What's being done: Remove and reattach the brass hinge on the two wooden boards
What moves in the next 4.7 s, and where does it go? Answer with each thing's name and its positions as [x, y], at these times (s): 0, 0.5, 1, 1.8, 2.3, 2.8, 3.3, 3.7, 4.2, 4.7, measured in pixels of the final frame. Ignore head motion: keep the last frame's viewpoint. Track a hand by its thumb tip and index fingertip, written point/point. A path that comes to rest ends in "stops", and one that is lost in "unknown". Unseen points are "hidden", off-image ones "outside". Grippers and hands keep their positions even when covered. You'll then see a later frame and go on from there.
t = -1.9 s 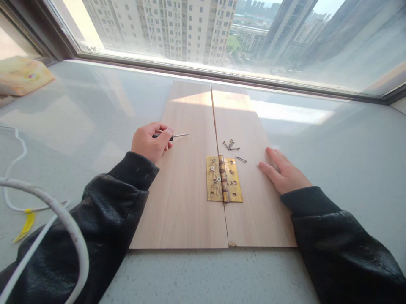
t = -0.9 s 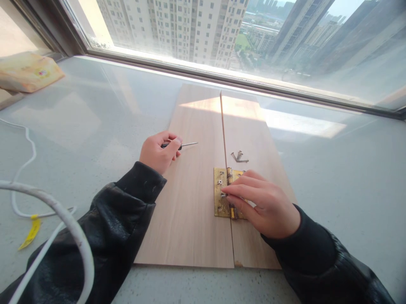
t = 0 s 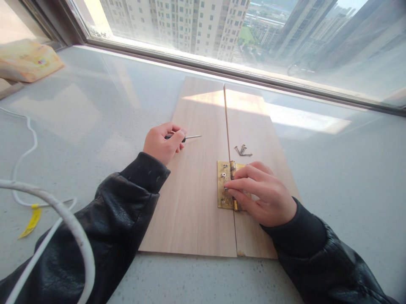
small black-handled screwdriver: [184, 139] [184, 139] [184, 139] [184, 140] [184, 139] [184, 140] [184, 140] [188, 138] [290, 165] [259, 184]
left hand: [185, 131]/[184, 138] [185, 131]/[184, 139] [185, 132]/[184, 140] [186, 131]/[185, 139] [186, 132]/[185, 139] [185, 132]/[185, 139] [185, 132]/[185, 140] [186, 130]/[187, 136] [211, 126]/[192, 156] [215, 139]/[196, 161]
right hand: [233, 188]/[226, 188] [233, 193]/[227, 194] [232, 188]/[226, 188] [230, 188]/[227, 189] [228, 190]/[231, 190] [230, 189]/[228, 190] [230, 189]/[227, 190] [236, 182]/[239, 168] [282, 168]/[285, 144] [255, 184]/[251, 175]

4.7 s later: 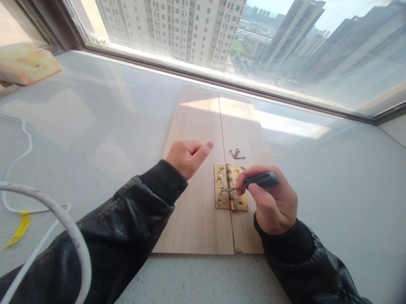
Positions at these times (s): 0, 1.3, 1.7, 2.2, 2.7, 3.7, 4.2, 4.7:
small black-handled screwdriver: [252, 182] [244, 192] [239, 184] [238, 188] [243, 187] [242, 183] [245, 197] [241, 190]
left hand: [212, 143]/[195, 164] [212, 145]/[195, 163] [213, 146]/[191, 162] [198, 156]/[192, 137] stops
right hand: [249, 183]/[246, 175] [238, 200]/[256, 183] [256, 182]/[245, 166] [242, 199]/[248, 189] [256, 198]/[253, 188] [238, 194]/[250, 183] [250, 209]/[231, 199] [239, 202]/[231, 192]

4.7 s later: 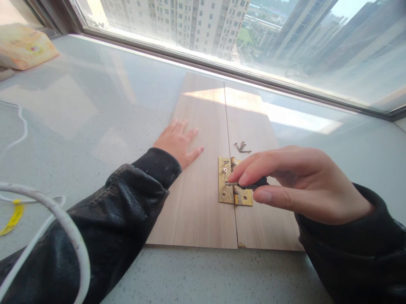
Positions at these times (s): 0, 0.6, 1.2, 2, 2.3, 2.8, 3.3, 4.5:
small black-handled screwdriver: [251, 184] [246, 182] [251, 187] [248, 178] [254, 166] [250, 181] [250, 181] [250, 186]
right hand: [248, 197]/[239, 186] [240, 198]/[246, 179] [252, 200]/[248, 185] [255, 183]/[235, 173] [249, 175]/[259, 162] [251, 195]/[237, 177] [253, 194]/[237, 176] [248, 206]/[245, 189]

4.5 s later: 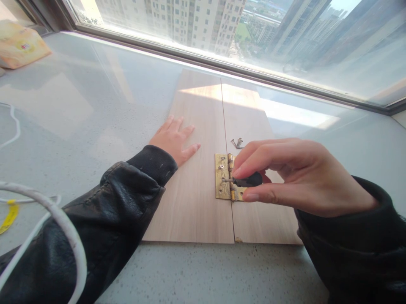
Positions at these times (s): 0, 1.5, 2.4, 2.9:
right hand: [242, 200]/[239, 183] [248, 191]/[239, 179] [237, 199]/[243, 181] [239, 185]/[255, 181]

